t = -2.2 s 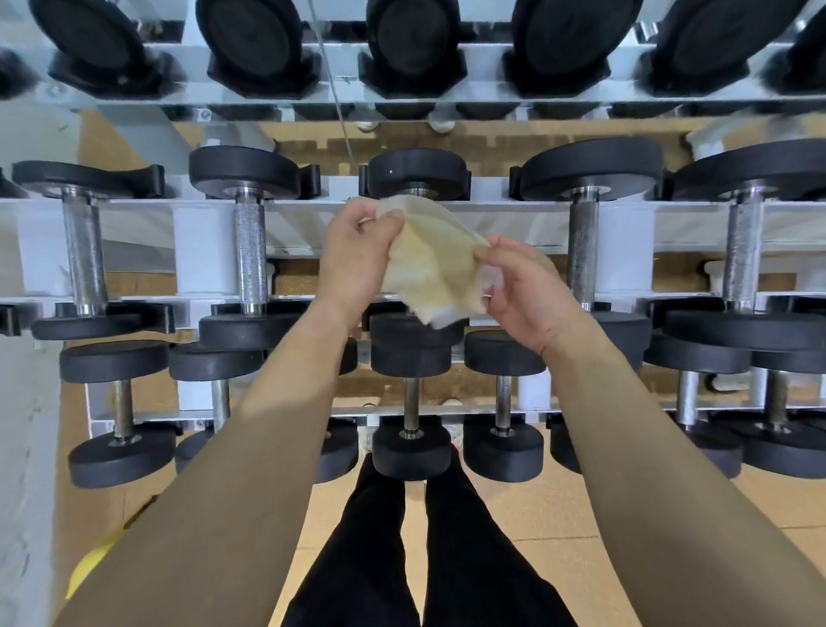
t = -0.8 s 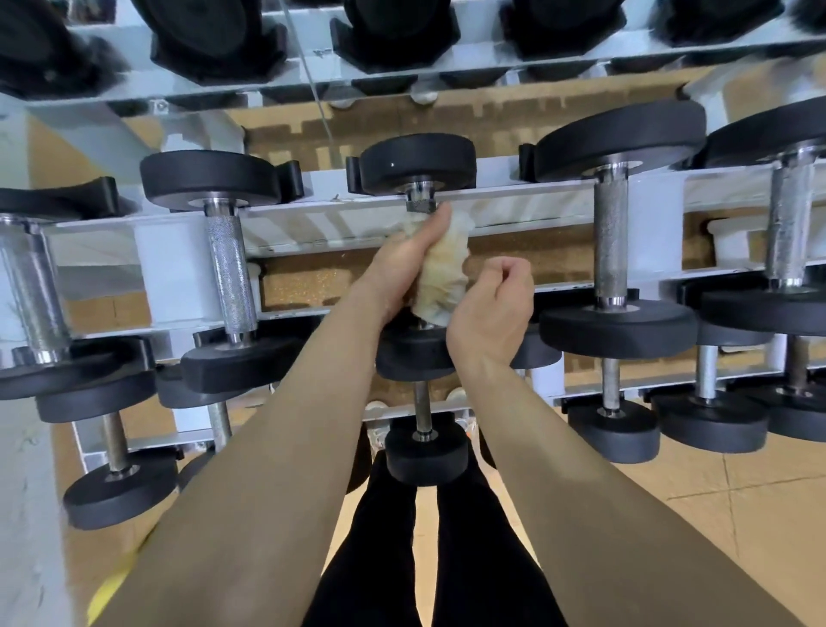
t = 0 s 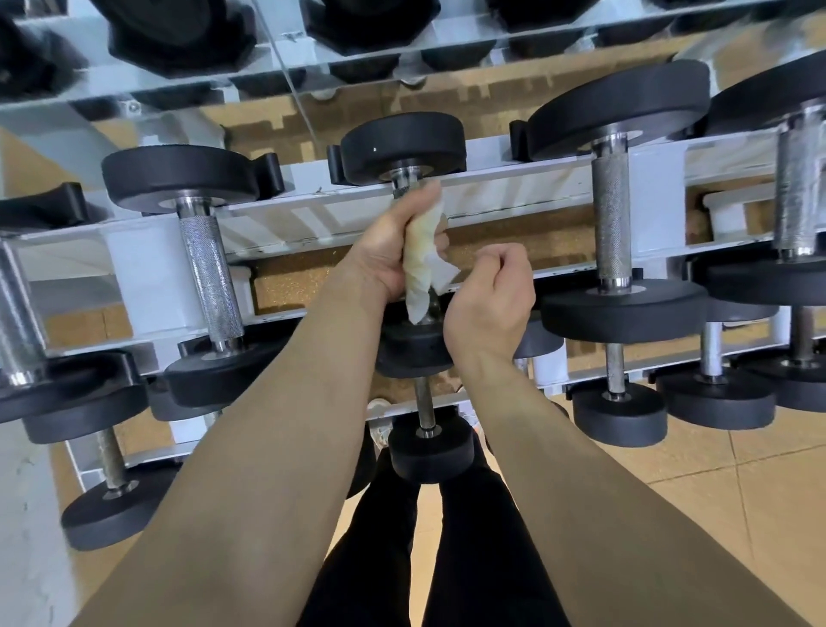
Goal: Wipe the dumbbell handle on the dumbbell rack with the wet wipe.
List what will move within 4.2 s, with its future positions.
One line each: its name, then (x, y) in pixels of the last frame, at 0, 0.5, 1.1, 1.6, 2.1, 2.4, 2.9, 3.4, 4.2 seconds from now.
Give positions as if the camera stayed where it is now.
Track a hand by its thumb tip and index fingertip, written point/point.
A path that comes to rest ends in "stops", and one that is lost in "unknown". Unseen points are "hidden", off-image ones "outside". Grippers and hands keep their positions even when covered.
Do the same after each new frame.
stained white wet wipe: (423, 252) (436, 254) (417, 243) (422, 240) (422, 276) (412, 227) (424, 274) (427, 264) (419, 263)
left hand: (453, 191)/(438, 217) (464, 249)/(450, 257) (442, 185)/(431, 199) (454, 244)/(448, 257) (453, 241)/(443, 250) (451, 214)/(432, 240) (454, 238)/(447, 251) (423, 251)/(433, 253) (400, 243)/(412, 257)
right hand: (494, 259)/(475, 260) (494, 256)/(476, 262) (495, 257)/(473, 260) (494, 253)/(477, 262) (496, 256)/(478, 260) (500, 256)/(479, 262) (492, 259)/(473, 266) (500, 257)/(475, 260) (442, 262)/(427, 278)

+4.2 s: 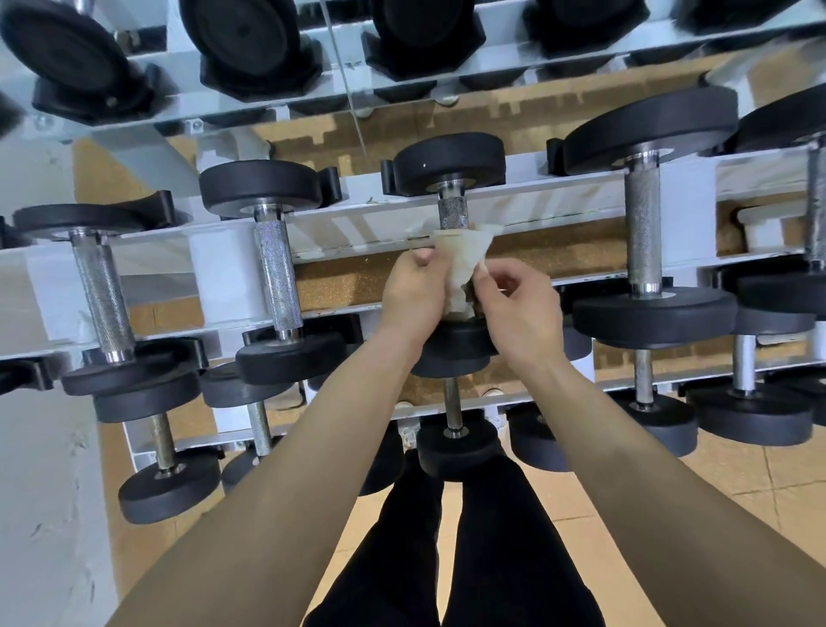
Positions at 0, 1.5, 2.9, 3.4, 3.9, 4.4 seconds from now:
stained white wet wipe: (462, 265) (440, 279) (481, 261) (553, 315) (660, 324) (770, 251)
left hand: (445, 247)/(454, 260) (397, 286)/(399, 278) (411, 273)/(426, 280) (513, 275)/(518, 279) (644, 296)/(633, 290) (778, 213)/(755, 192)
right hand: (483, 264)/(469, 278) (405, 247)/(419, 255) (482, 277)/(470, 288) (519, 321)/(521, 294) (693, 294)/(682, 280) (791, 236)/(788, 227)

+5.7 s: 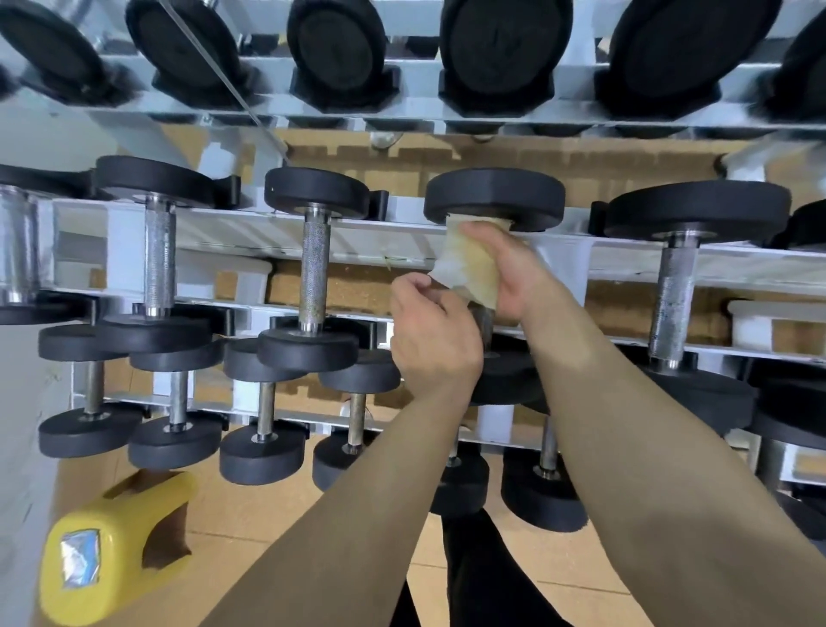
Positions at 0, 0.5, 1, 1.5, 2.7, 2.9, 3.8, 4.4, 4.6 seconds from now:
left hand: (438, 292)/(431, 281) (431, 284)/(424, 280) (431, 278)/(427, 281) (427, 276)/(430, 281) stops
right hand: (455, 231)/(449, 241) (455, 246)/(467, 247) (447, 278)/(447, 278) (451, 227)/(451, 243) (445, 285)/(449, 292) (455, 236)/(467, 235) (442, 238)/(445, 247) (461, 236)/(475, 227) (447, 245)/(446, 254)

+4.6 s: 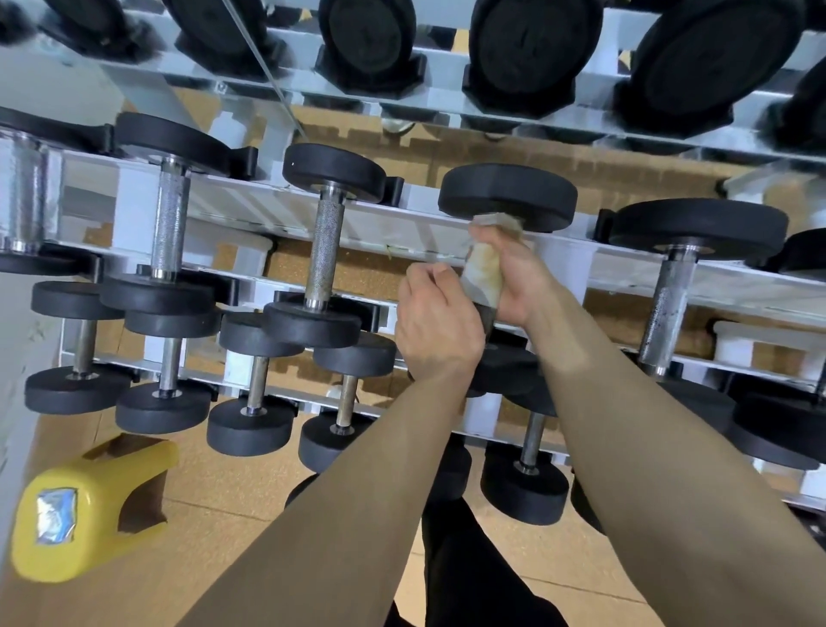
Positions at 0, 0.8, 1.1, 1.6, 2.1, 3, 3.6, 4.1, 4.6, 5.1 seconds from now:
stained white wet wipe: (484, 268) (518, 300) (535, 302) (493, 296) (494, 295) (492, 276) (495, 281) (495, 312) (492, 300) (494, 312)
left hand: (434, 263)/(443, 275) (495, 282)/(493, 275) (519, 283)/(502, 266) (472, 264)/(484, 250) (493, 283)/(477, 295) (525, 287)/(498, 290) (531, 245)/(528, 261) (519, 296)/(509, 295) (529, 272)/(525, 286) (525, 296)/(519, 300)
right hand: (457, 237)/(455, 246) (527, 273)/(496, 274) (542, 268)/(509, 266) (519, 289)/(536, 266) (561, 305)/(562, 286) (566, 308)/(549, 303) (559, 308)/(542, 303) stops

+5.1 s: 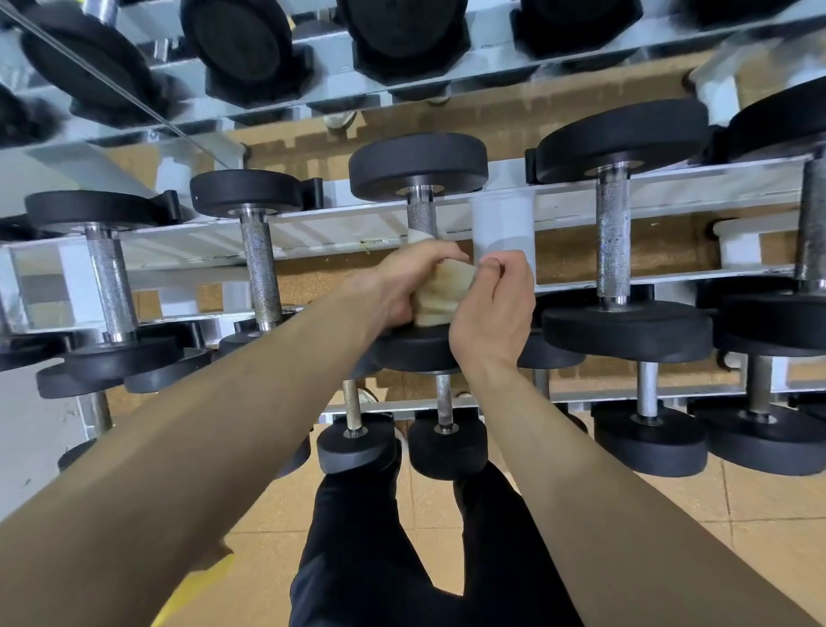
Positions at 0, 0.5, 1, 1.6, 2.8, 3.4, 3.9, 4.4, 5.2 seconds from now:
stained white wet wipe: (440, 287) (438, 281) (442, 274) (441, 272) (420, 262) (466, 384) (629, 359) (668, 244) (613, 222)
left hand: (467, 262)/(461, 268) (464, 238)/(463, 259) (462, 278)/(454, 273) (471, 244)/(463, 260) (452, 289)/(430, 288) (463, 383)/(466, 360) (593, 325)/(559, 297) (608, 185)/(569, 207) (599, 249)/(600, 259)
right hand: (497, 264)/(481, 266) (493, 266)/(479, 267) (495, 265)/(480, 268) (497, 265)/(480, 268) (500, 258)/(483, 263) (514, 346)/(478, 367) (698, 348)/(676, 324) (717, 223)/(716, 199) (677, 203)/(699, 193)

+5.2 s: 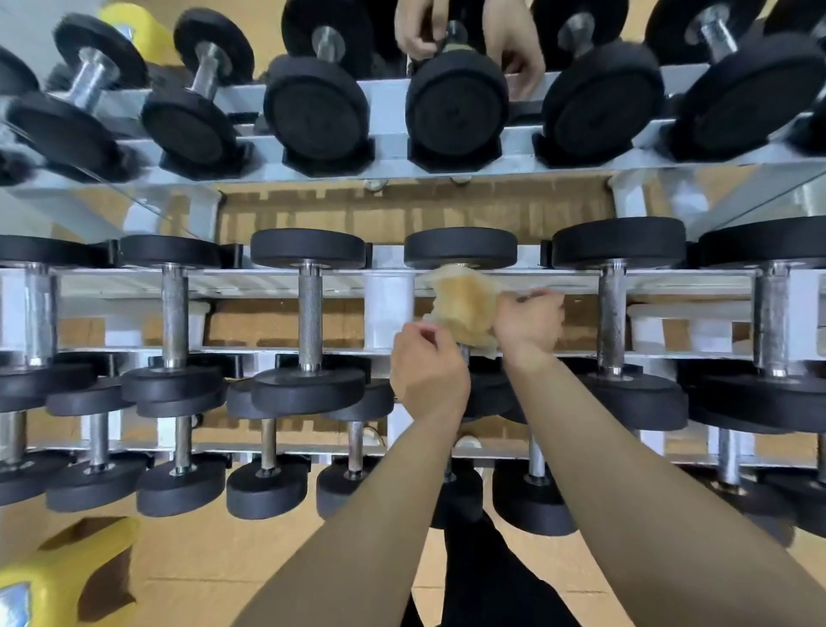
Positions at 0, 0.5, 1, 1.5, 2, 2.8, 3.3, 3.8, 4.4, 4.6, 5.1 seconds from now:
stained white wet wipe: (463, 306) (439, 302) (451, 300) (453, 307) (442, 299) (452, 307) (454, 294) (456, 306) (454, 317) (453, 317) (466, 309)
left hand: (435, 328)/(439, 336) (419, 320)/(430, 328) (418, 320)/(427, 329) (419, 320)/(429, 333) (423, 314)/(432, 327) (425, 315)/(427, 322) (429, 314)/(423, 319) (424, 317)/(430, 326) (441, 321)/(438, 325) (424, 306)/(434, 314) (492, 275)/(481, 280)
right hand: (506, 298)/(526, 291) (432, 288)/(433, 291) (431, 315)/(436, 320) (438, 274)/(451, 286) (430, 283)/(445, 283) (426, 286)/(439, 288) (430, 301)/(439, 300) (427, 324)/(439, 323) (497, 314)/(475, 302) (495, 324)/(480, 320) (519, 334)/(503, 328)

